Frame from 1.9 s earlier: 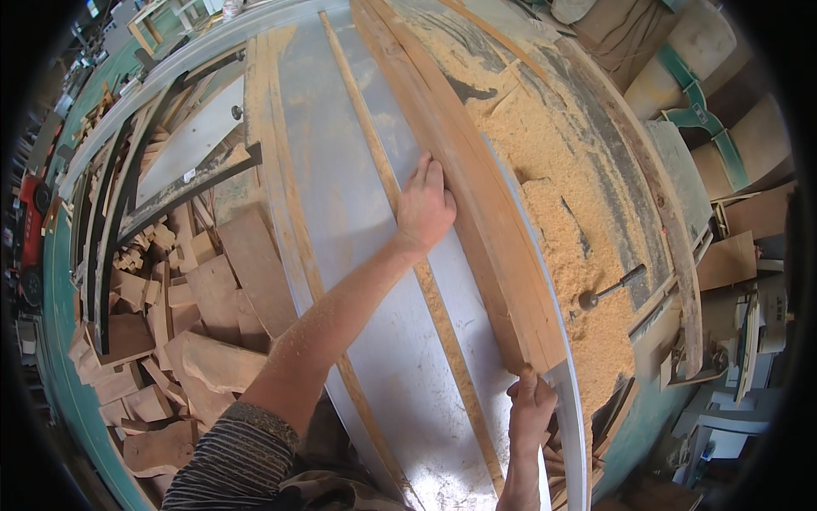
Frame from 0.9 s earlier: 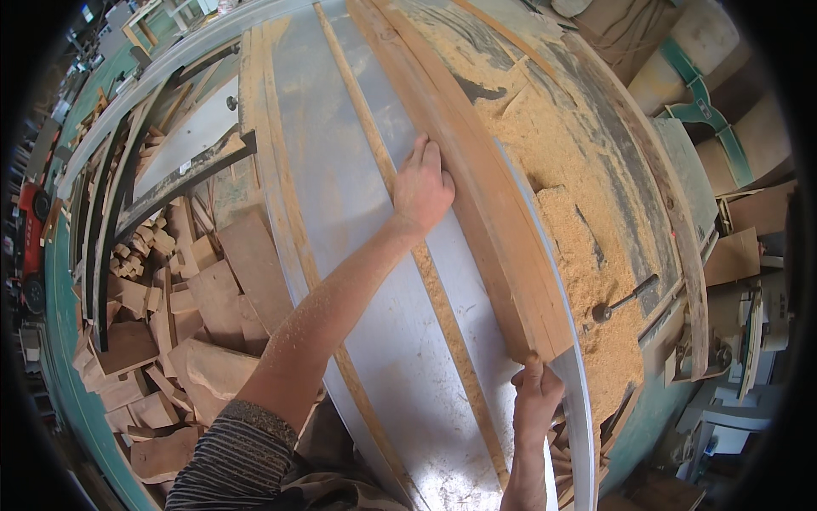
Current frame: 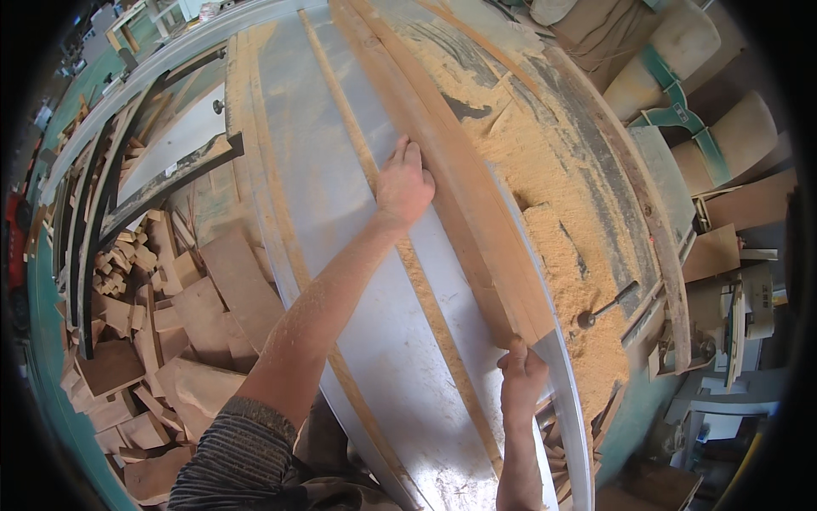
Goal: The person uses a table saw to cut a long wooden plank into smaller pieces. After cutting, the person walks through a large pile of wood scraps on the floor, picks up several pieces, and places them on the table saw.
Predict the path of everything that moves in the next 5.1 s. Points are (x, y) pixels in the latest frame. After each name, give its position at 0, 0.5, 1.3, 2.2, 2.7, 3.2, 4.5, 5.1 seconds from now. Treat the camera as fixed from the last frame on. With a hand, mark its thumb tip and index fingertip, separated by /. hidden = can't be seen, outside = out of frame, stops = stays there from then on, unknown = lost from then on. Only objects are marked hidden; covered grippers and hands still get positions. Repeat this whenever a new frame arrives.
long wooden plank with a dark knot: (457, 141) (468, 175) (486, 200) (489, 203) (490, 205) (480, 190) (443, 132) (434, 123)
long pale wooden board with a brown face: (438, 149) (453, 192) (475, 213) (480, 214) (482, 215) (469, 200) (428, 139) (416, 129)
left hand: (418, 169)/(415, 152) (480, 322)/(473, 271) (483, 330)/(460, 267) (476, 330)/(461, 264) (479, 330)/(465, 265) (471, 318)/(452, 252) (463, 294)/(434, 222) (454, 280)/(425, 206)
right hand: (519, 340)/(504, 364) (510, 319)/(502, 335) (548, 325)/(556, 315) (540, 324)/(540, 305) (541, 321)/(537, 304) (539, 313)/(536, 297) (528, 279)/(524, 261) (519, 263)/(514, 244)

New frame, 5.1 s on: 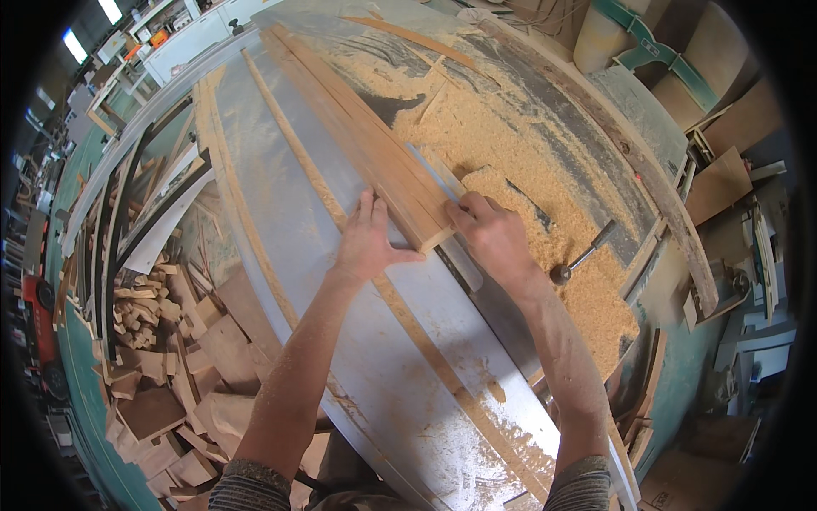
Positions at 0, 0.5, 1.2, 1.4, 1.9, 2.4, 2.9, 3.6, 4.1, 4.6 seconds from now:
long wooden plank with a dark knot: (357, 121) (350, 119) (345, 116) (343, 118) (331, 113) (310, 93) (299, 69) (319, 55) (416, 84) (517, 330)
long pale wooden board with a brown face: (341, 130) (334, 129) (329, 123) (327, 123) (315, 118) (300, 100) (283, 84) (240, 71) stops
left hand: (420, 258)/(377, 197) (410, 250)/(369, 190) (392, 239)/(360, 181) (389, 235)/(358, 179) (379, 227)/(348, 173) (368, 211)/(336, 157) (338, 176)/(308, 136) (257, 162)/(247, 143) (260, 153)/(252, 139) (436, 338)/(456, 333)
right hand: (472, 224)/(458, 207) (459, 216)/(446, 200) (440, 207)/(426, 193) (435, 204)/(424, 191) (421, 195)/(412, 183) (407, 175)/(402, 171) (388, 128)/(384, 122) (388, 132)/(408, 92) (566, 256)/(607, 198) outside

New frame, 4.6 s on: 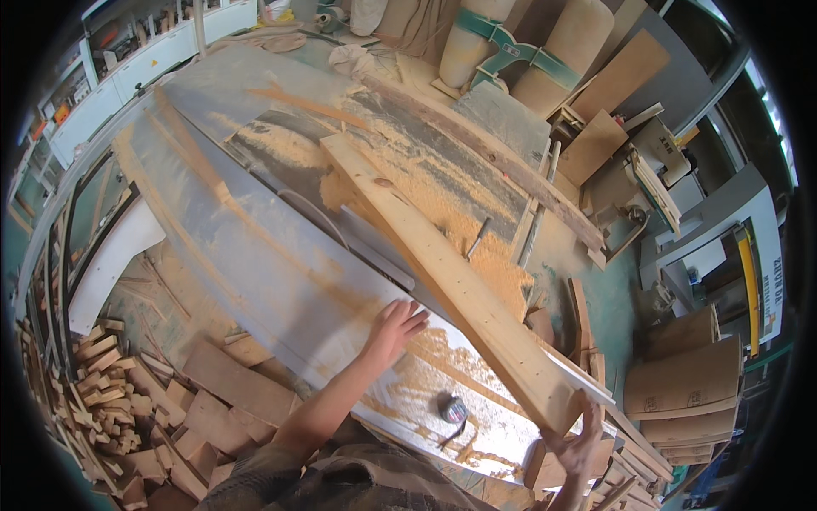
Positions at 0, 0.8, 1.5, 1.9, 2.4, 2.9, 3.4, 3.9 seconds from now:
long wooden plank with a dark knot: (447, 275) (454, 399) outside outside outside outside outside outside
left hand: (399, 299)/(409, 296) (438, 415)/(440, 377) outside/(252, 510) outside outside outside outside outside
right hand: (546, 430)/(581, 393) (515, 470)/(549, 448) (481, 454)/(486, 425) (412, 441)/(407, 421) (376, 423)/(370, 405) (368, 426)/(356, 423) (368, 497)/(357, 478) outside/(370, 498)

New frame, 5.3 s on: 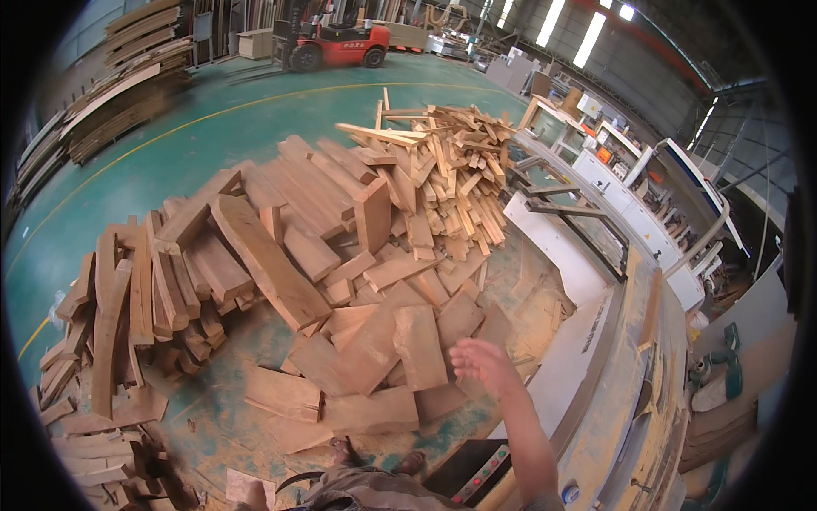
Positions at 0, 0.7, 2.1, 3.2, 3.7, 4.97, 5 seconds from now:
long pale wooden board with a brown face: (652, 307) (652, 307) (652, 307) (644, 310) (628, 336) (597, 447) (596, 449)
left hand: (264, 486)/(255, 477) (298, 387)/(294, 391) (484, 395)/(475, 392) (633, 338)/(627, 334) (594, 368)/(589, 372) (567, 423)/(556, 433) (569, 421)/(558, 431)
right hand: (468, 349)/(459, 344) (457, 451)/(451, 450) outside outside outside outside outside

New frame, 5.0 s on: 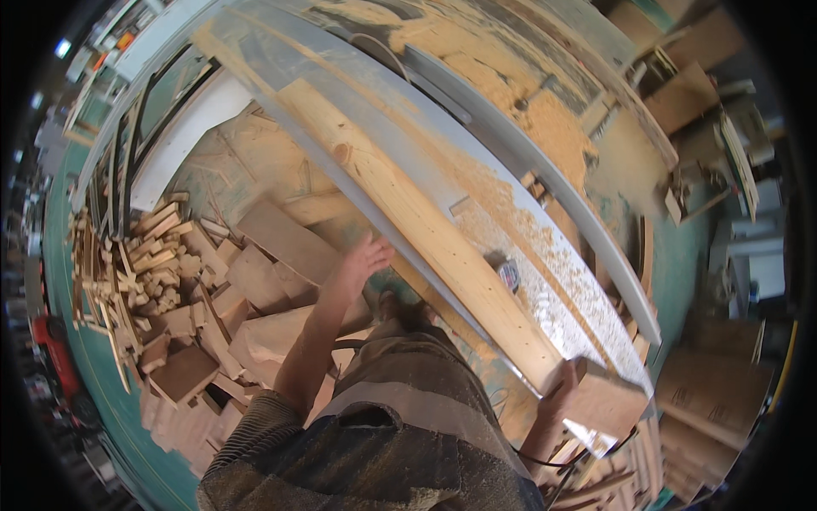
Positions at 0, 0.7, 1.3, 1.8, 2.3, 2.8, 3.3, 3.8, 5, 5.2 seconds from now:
long pale wooden board with a brown face: (421, 227) (438, 293) (466, 308) (486, 346) (430, 324) (447, 309) (512, 366) (556, 423) (602, 449) (627, 429)
left hand: (365, 236)/(382, 237) (368, 208)/(386, 207) (366, 199)/(393, 195) (350, 242)/(363, 240) (379, 244)/(387, 245) (485, 251)/(503, 253) (594, 347)/(608, 368) (608, 442)/(607, 465) (633, 454)/(621, 456) (613, 474)/(611, 461)
right hand: (567, 365)/(562, 355) (561, 414)/(548, 404) (578, 402)/(562, 386) (606, 400)/(587, 384) (571, 422)/(553, 405) (532, 459)/(519, 443) (501, 505)/(500, 492) outside outside outside

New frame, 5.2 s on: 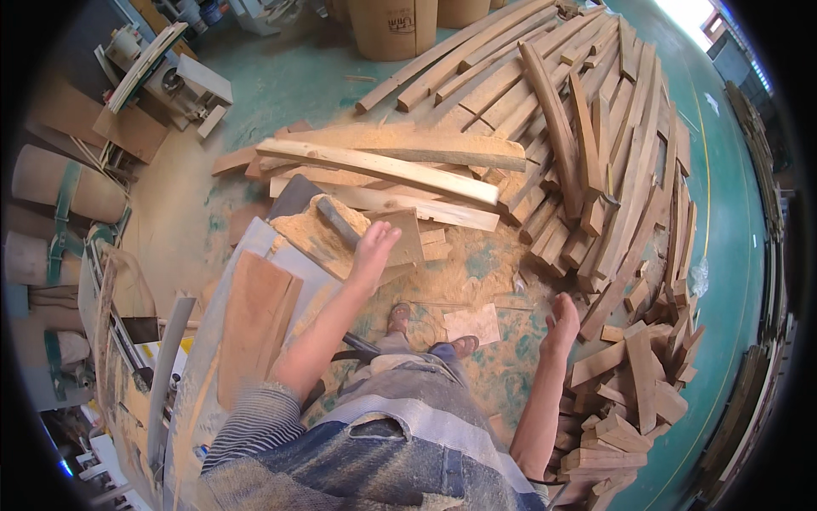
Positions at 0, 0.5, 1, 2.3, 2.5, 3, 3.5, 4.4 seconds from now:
left hand: (393, 227)/(387, 222) (371, 254)/(363, 237) (379, 226)/(371, 220) (379, 222)/(372, 219) stops
right hand: (565, 301)/(559, 298) (482, 425)/(480, 428) (472, 408)/(467, 409) (469, 414)/(467, 414) (467, 414)/(465, 414) (468, 414)/(466, 413) (471, 409)/(471, 410) (469, 407)/(469, 408)

